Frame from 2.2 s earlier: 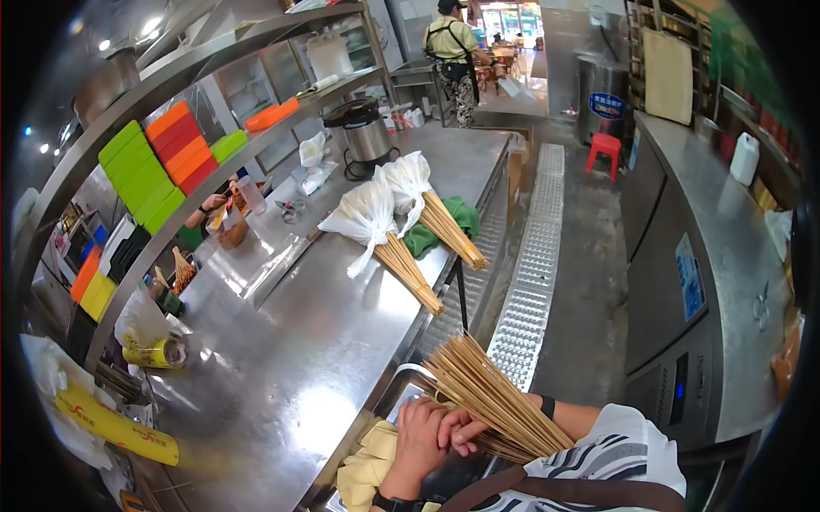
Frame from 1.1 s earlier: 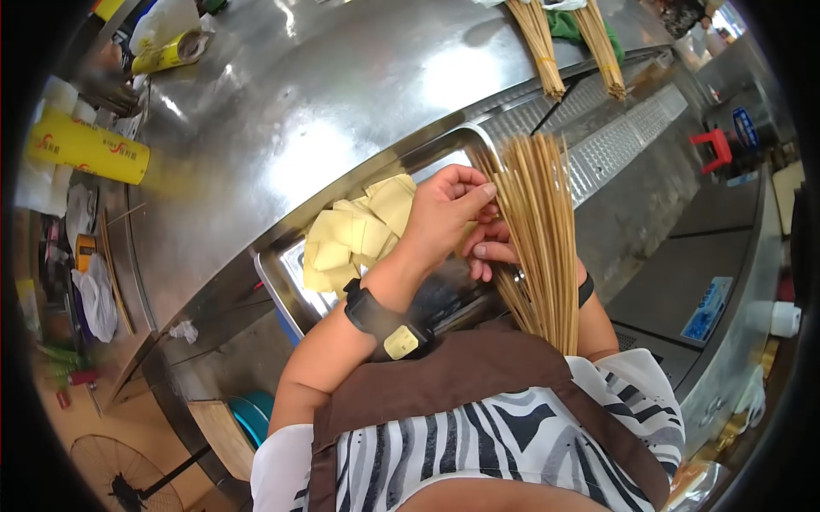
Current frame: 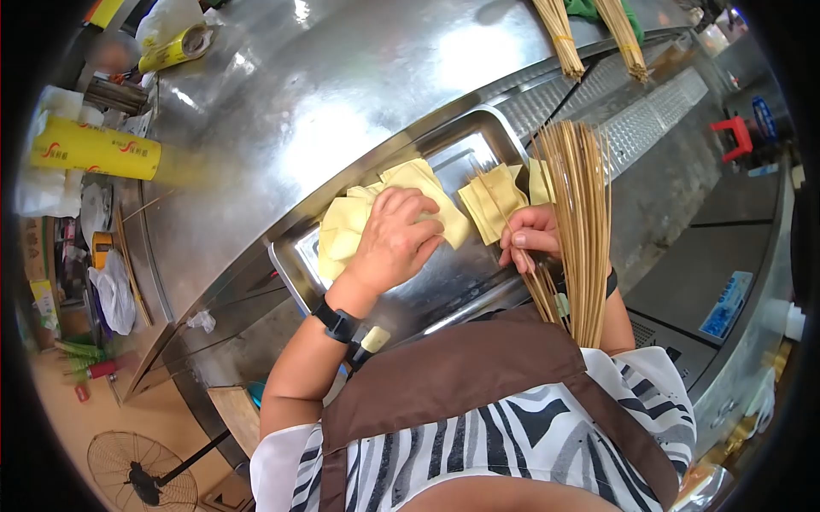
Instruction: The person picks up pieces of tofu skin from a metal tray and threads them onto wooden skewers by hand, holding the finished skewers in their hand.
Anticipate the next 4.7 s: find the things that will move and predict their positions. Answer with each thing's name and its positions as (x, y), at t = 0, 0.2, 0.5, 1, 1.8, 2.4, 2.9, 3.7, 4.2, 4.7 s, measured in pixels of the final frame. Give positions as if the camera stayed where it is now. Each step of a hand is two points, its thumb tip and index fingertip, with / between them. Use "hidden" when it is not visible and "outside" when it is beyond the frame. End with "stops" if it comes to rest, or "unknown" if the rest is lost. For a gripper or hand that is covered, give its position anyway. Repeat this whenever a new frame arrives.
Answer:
bundle of bare wooden skewers: (580, 233) (580, 231) (578, 230) (573, 230) (570, 229) (570, 229) (570, 228) (570, 226) (577, 222) (565, 226)
pale yellow tofu skin square: hidden (409, 201) (415, 193) (437, 159) (459, 190) (464, 189) (468, 191) (477, 211) (491, 199) (490, 202)
single wooden skewer: (519, 253) (520, 252) (519, 257) (503, 251) (502, 253) (503, 250) (505, 251) (508, 253) (516, 246) hidden
left hand: (435, 240)/(438, 229) (438, 228)/(437, 223) (401, 185)/(402, 181) (428, 162)/(431, 154) (447, 183)/(441, 161) (452, 195)/(448, 173) (445, 184)/(443, 176) (465, 201)/(472, 198) (479, 192)/(482, 193) (508, 177)/(506, 174)
right hand: (513, 235)/(507, 246) (514, 235)/(507, 245) (511, 238)/(506, 250) (504, 252)/(499, 263) (502, 251)/(501, 266) (502, 249)/(504, 263) (502, 249)/(505, 262) (502, 245)/(511, 250) (511, 252)/(499, 254) (503, 249)/(489, 252)

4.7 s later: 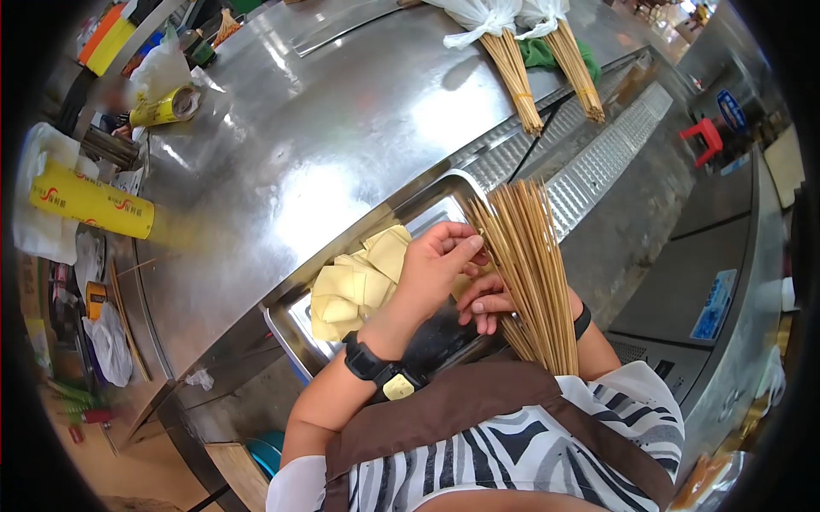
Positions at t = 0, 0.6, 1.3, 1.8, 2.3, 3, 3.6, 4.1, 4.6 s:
pale yellow tofu skin square: hidden hidden (330, 286) (396, 251) (395, 235) (419, 246) (427, 260) (423, 255) (435, 267)
single wooden skewer: (498, 274) (487, 314) (482, 314) stops
left hand: (476, 239)/(475, 235) (406, 279)/(398, 271) (329, 283)/(327, 282) (394, 252)/(401, 242) (383, 232)/(395, 235) (414, 255)/(418, 243) (421, 258)/(418, 241) (407, 252)/(405, 236) (425, 270)/(415, 254)
right hand: (478, 303)/(466, 307) (483, 309)/(481, 309) (479, 309)/(480, 309) (480, 316)/(480, 316) stops

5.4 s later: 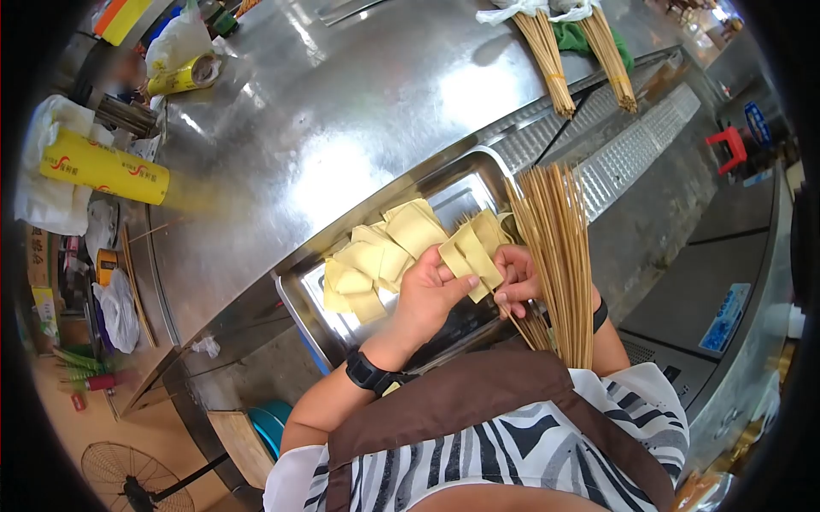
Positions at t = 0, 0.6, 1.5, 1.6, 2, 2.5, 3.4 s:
pale yellow tofu skin square: (470, 260) (489, 240) (485, 244) stops
single wooden skewer: hidden hidden (515, 267) (513, 272) (506, 287) stops
left hand: (475, 275)/(468, 245) (482, 232)/(486, 234) (492, 228)/(491, 229) (487, 232)/(485, 234) (459, 247)/(454, 243) (417, 264)/(418, 251) (411, 240)/(410, 235)
right hand: (498, 296)/(507, 282) (506, 298)/(501, 295) (497, 283)/(489, 292) (497, 278)/(490, 291) (501, 278)/(493, 288) stops

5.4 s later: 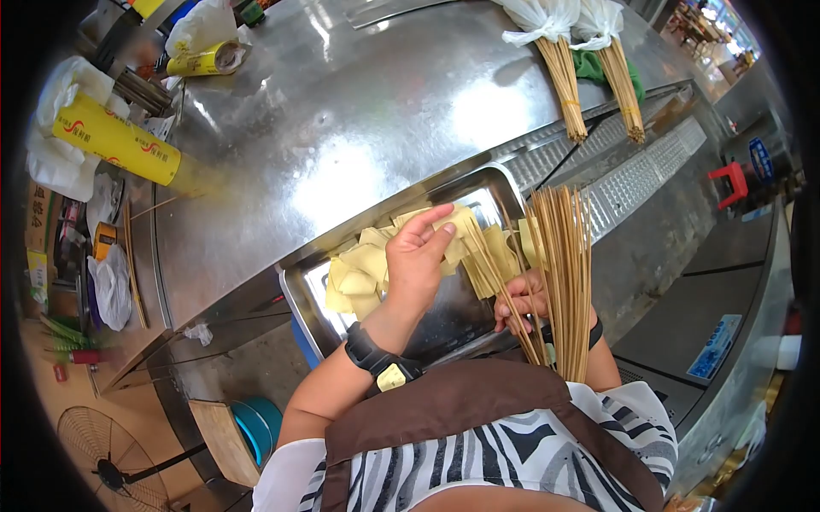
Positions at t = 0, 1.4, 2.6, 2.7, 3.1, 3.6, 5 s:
pale yellow tofu skin square: (456, 230) (470, 250) (489, 254) (493, 255) (497, 253) (492, 260) (492, 260)
left hand: (452, 228)/(448, 203) (468, 254)/(457, 228) (482, 243)/(482, 241) (480, 241)/(482, 240) (485, 247)/(481, 242) (476, 244)/(476, 243) (415, 241)/(410, 236)
right hand: (507, 303)/(501, 315) (508, 299)/(503, 313) (505, 305)/(509, 295) (509, 302)/(514, 295) (510, 296)/(507, 304) (507, 297)/(508, 304) (506, 301)/(510, 294)

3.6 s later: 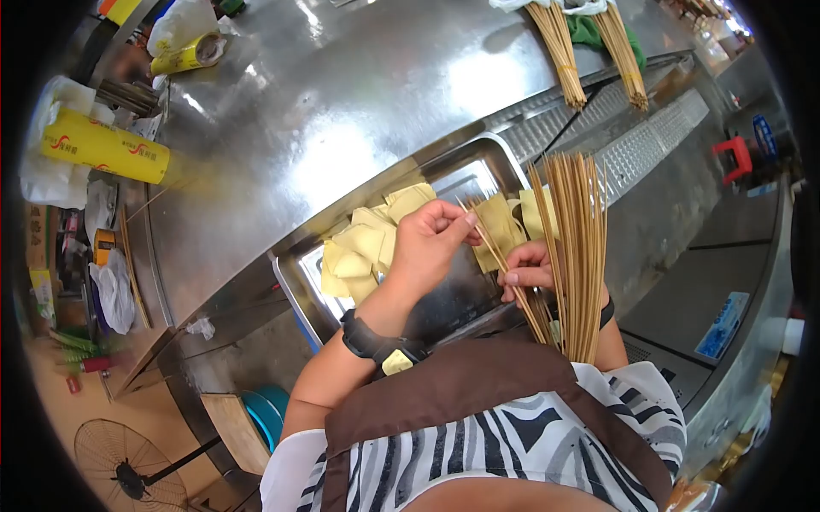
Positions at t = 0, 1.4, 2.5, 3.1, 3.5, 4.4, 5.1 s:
pale yellow tofu skin square: hidden (415, 204) (426, 192) (446, 221) (455, 225) (452, 220) (468, 243)
left hand: (471, 219)/(471, 218) (407, 219)/(401, 214) (424, 195)/(421, 183) (440, 211)/(428, 181) (446, 224)/(441, 205) (435, 211)/(433, 205) (473, 251)/(469, 225)

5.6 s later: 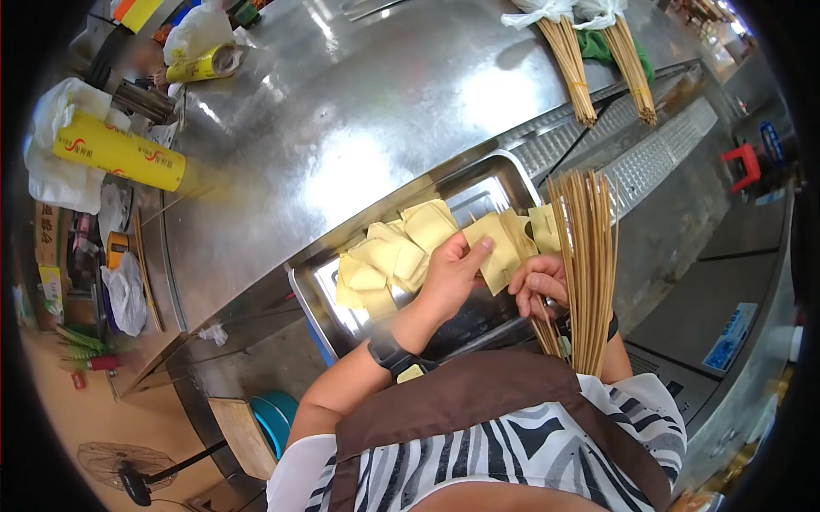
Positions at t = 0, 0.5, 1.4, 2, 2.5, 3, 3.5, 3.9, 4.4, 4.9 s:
pale yellow tofu skin square: hidden hidden (435, 226) (450, 204) (460, 211) (468, 232) (470, 231) (474, 232) (482, 248) (492, 262)
single wooden skewer: hidden (525, 279) (514, 284) (505, 292) (507, 292) (507, 292) (507, 292) (506, 291) (511, 294) (515, 298)
left hand: (487, 240)/(495, 238) (443, 255)/(442, 238) (415, 217)/(415, 207) (440, 200)/(438, 195) (456, 226)/(448, 206) (456, 225)/(456, 209) (457, 229)/(452, 209) (457, 223)/(455, 213) (478, 255)/(464, 226) (485, 256)/(487, 240)
right hand: (528, 278)/(518, 293) (526, 284)/(513, 294) (515, 287)/(507, 301) (510, 298)/(505, 309) (510, 299)/(509, 310) (510, 299)/(509, 310) (510, 298)/(509, 310) (509, 297)/(509, 309) (511, 294)/(512, 305) (513, 293)/(517, 300)

